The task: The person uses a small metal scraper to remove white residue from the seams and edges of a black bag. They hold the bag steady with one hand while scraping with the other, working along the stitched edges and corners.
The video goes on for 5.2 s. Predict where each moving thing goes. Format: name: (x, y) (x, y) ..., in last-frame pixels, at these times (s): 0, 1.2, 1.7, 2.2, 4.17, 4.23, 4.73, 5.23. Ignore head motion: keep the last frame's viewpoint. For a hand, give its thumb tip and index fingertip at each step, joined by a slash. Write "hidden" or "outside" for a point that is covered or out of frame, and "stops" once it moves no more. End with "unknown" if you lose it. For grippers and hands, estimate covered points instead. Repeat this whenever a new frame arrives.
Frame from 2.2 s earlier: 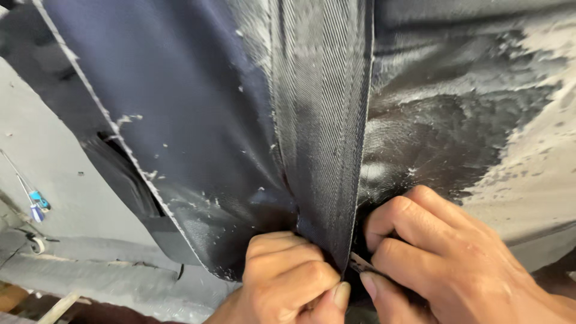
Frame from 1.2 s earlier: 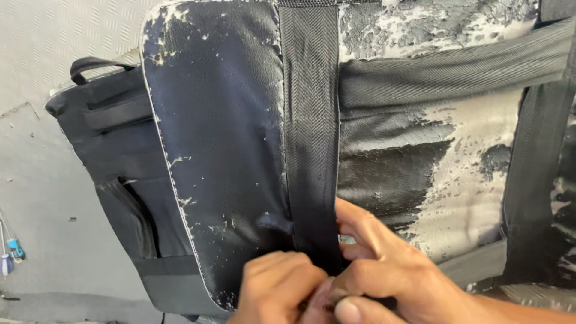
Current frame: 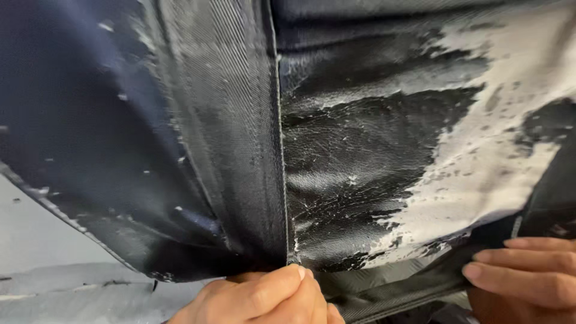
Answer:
worn black padded bag with peeling surface: (432, 126) (433, 110) (376, 81) (354, 71) (514, 41) (514, 46) (491, 58) (444, 113)
small metal razor blade: hidden hidden hidden hidden hidden hidden outside (402, 294)
left hand: (316, 306)/(297, 296) (420, 209)/(389, 165) (430, 179)/(401, 145) (437, 178)/(402, 141) (440, 236)/(426, 137) (450, 238)/(426, 147) (482, 112)/(424, 94) (449, 81)/(399, 82)
right hand: (484, 296)/(472, 289) (455, 225)/(446, 230) (451, 260)/(445, 277) (431, 320)/(443, 309) unknown

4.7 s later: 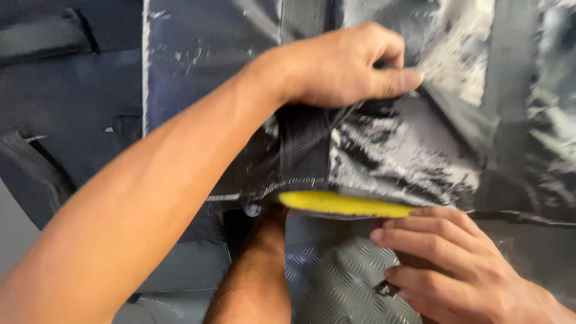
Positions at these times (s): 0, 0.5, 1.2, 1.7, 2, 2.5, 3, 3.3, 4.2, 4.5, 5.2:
worn black padded bag with peeling surface: (432, 54) (405, 101) (382, 102) (450, 29) (474, 108) (472, 162) (444, 236) (382, 237) (369, 178) (373, 186) (389, 266)
small metal razor blade: (385, 288) (371, 263) (347, 260) (403, 180) (411, 201) (429, 245) (395, 269) (372, 286) hidden hidden (518, 219)
left hand: (428, 85)/(391, 85) (408, 74)/(374, 80) (430, 72)/(405, 71) (411, 63)/(387, 75) (431, 111)/(413, 104) (443, 152)/(398, 128) (350, 193)/(342, 137) (233, 322)/(220, 261) (225, 289)/(219, 263) (245, 308)/(232, 262) (269, 310)/(254, 297)
right hand: (391, 277)/(388, 265) (388, 265)/(387, 246) (372, 268)/(367, 255) (409, 183)/(400, 186) (441, 252)/(434, 256) (447, 257)/(426, 253) outside/(359, 307) (389, 308)/(369, 293) (491, 260)/(478, 259) (492, 286)/(480, 285) (515, 252)/(513, 247)

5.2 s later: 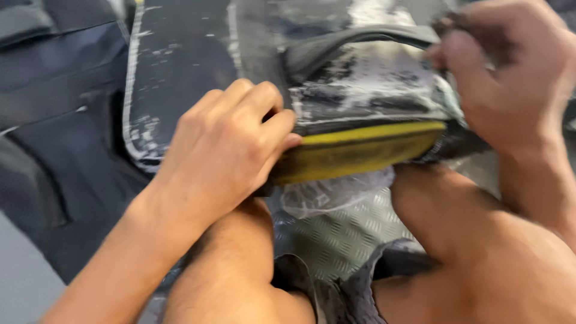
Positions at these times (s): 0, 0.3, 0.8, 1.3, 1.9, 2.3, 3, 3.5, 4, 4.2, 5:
worn black padded bag with peeling surface: (369, 54) (387, 61) (369, 67) (333, 76) (332, 65) (332, 57) (332, 48) (336, 37) (367, 52) (373, 45) (371, 4)
small metal razor blade: (447, 22) (443, 25) (431, 47) hidden hidden hidden hidden hidden hidden hidden hidden
left hand: (293, 143)/(280, 129) (273, 136)/(272, 139) (298, 106)/(291, 104) (298, 107)/(293, 106) (272, 37)/(276, 57) (222, 106)/(202, 122) (235, 177)/(226, 183) (228, 171)/(226, 181) (205, 175)/(205, 181) (194, 192)/(190, 194) (314, 91)/(278, 95)
right hand: (453, 50)/(451, 48) (456, 33)/(452, 25) (427, 59)/(434, 53) (351, 86)/(352, 73) (359, 81)/(361, 72) (361, 79)/(363, 69) (359, 80)/(359, 73) (364, 81)/(367, 69) (371, 88)/(371, 77) (370, 99)/(371, 88) (391, 57)/(393, 47)

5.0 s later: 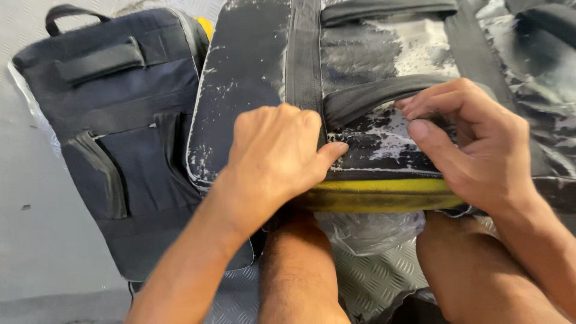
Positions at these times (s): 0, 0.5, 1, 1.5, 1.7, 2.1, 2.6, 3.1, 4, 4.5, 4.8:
worn black padded bag with peeling surface: (400, 76) (382, 66) (328, 66) (299, 75) (287, 76) (283, 77) (284, 74) (294, 77) (286, 77) (289, 80) (291, 81)
small metal razor blade: hidden hidden hidden (345, 163) (311, 150) (305, 150) (308, 153) (301, 148) (313, 157) (303, 155) (300, 154)
left hand: (337, 147)/(303, 146) (321, 184)/(313, 155) (313, 158)/(303, 147) (288, 164)/(270, 157) (274, 152)/(274, 152) (262, 151)/(269, 154) (265, 154)/(271, 154) (280, 157)/(279, 160) (279, 153)/(280, 156) (280, 155)/(281, 154) (280, 157)/(282, 156)
right hand: (417, 128)/(419, 118) (430, 132)/(430, 124) (399, 164)/(392, 155) (353, 161)/(335, 151) (323, 149)/(307, 140) (315, 149)/(300, 145) (321, 151)/(304, 145) (315, 146)/(298, 139) (323, 157)/(309, 147) (308, 158)/(298, 147) (307, 159)/(297, 147)

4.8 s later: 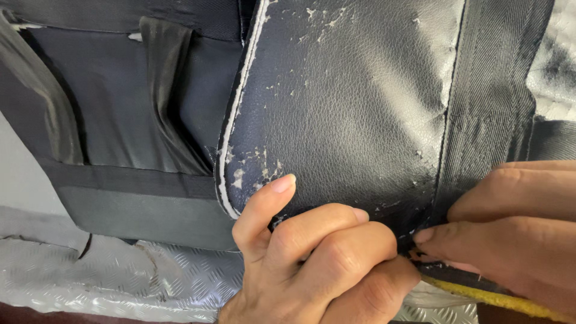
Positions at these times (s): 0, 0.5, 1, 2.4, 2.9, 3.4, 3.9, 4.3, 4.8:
worn black padded bag with peeling surface: (468, 108) (466, 105) (466, 105) (461, 114) (462, 109) (463, 110) (460, 112) (475, 117) (476, 111)
small metal razor blade: (423, 256) (431, 255) (413, 256) (450, 245) (428, 259) (427, 263) (441, 253) (440, 251) (439, 248)
left hand: (389, 257)/(403, 269) (386, 251)/(402, 264) (387, 247)/(403, 263) (395, 253)/(399, 269) (396, 257)/(400, 270) (387, 253)/(393, 277) (396, 253)/(397, 279) (404, 262)/(402, 269) (402, 260)/(415, 273)
right hand: (435, 268)/(423, 242) (437, 266)/(424, 240) (430, 270)/(427, 241) (462, 247)/(449, 217) (460, 264)/(439, 237) (453, 274)/(434, 245) (465, 255)/(442, 240) (499, 246)/(490, 222) (477, 259)/(458, 240)

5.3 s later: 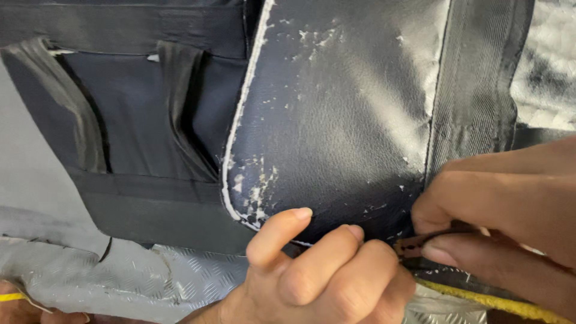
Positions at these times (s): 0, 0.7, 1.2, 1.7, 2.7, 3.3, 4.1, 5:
worn black padded bag with peeling surface: (455, 112) (458, 112) (460, 113) (464, 117) (468, 109) (470, 111) (470, 118) (469, 120)
small metal razor blade: (413, 247) (408, 261) (426, 260) (463, 247) (422, 266) (423, 269) (434, 272) (440, 271)
left hand: (375, 260)/(389, 269) (375, 259)/(392, 271) (373, 259)/(387, 274) (408, 276)/(406, 272) (404, 265)/(405, 272) (402, 265)/(403, 275) (401, 281)/(406, 280) (410, 289)/(411, 278)
right hand: (443, 253)/(433, 237) (423, 265)/(418, 248) (427, 262)/(423, 245) (498, 260)/(485, 233) (450, 271)/(439, 258) (444, 273)/(441, 257) (448, 276)/(448, 263) (455, 279)/(455, 268)

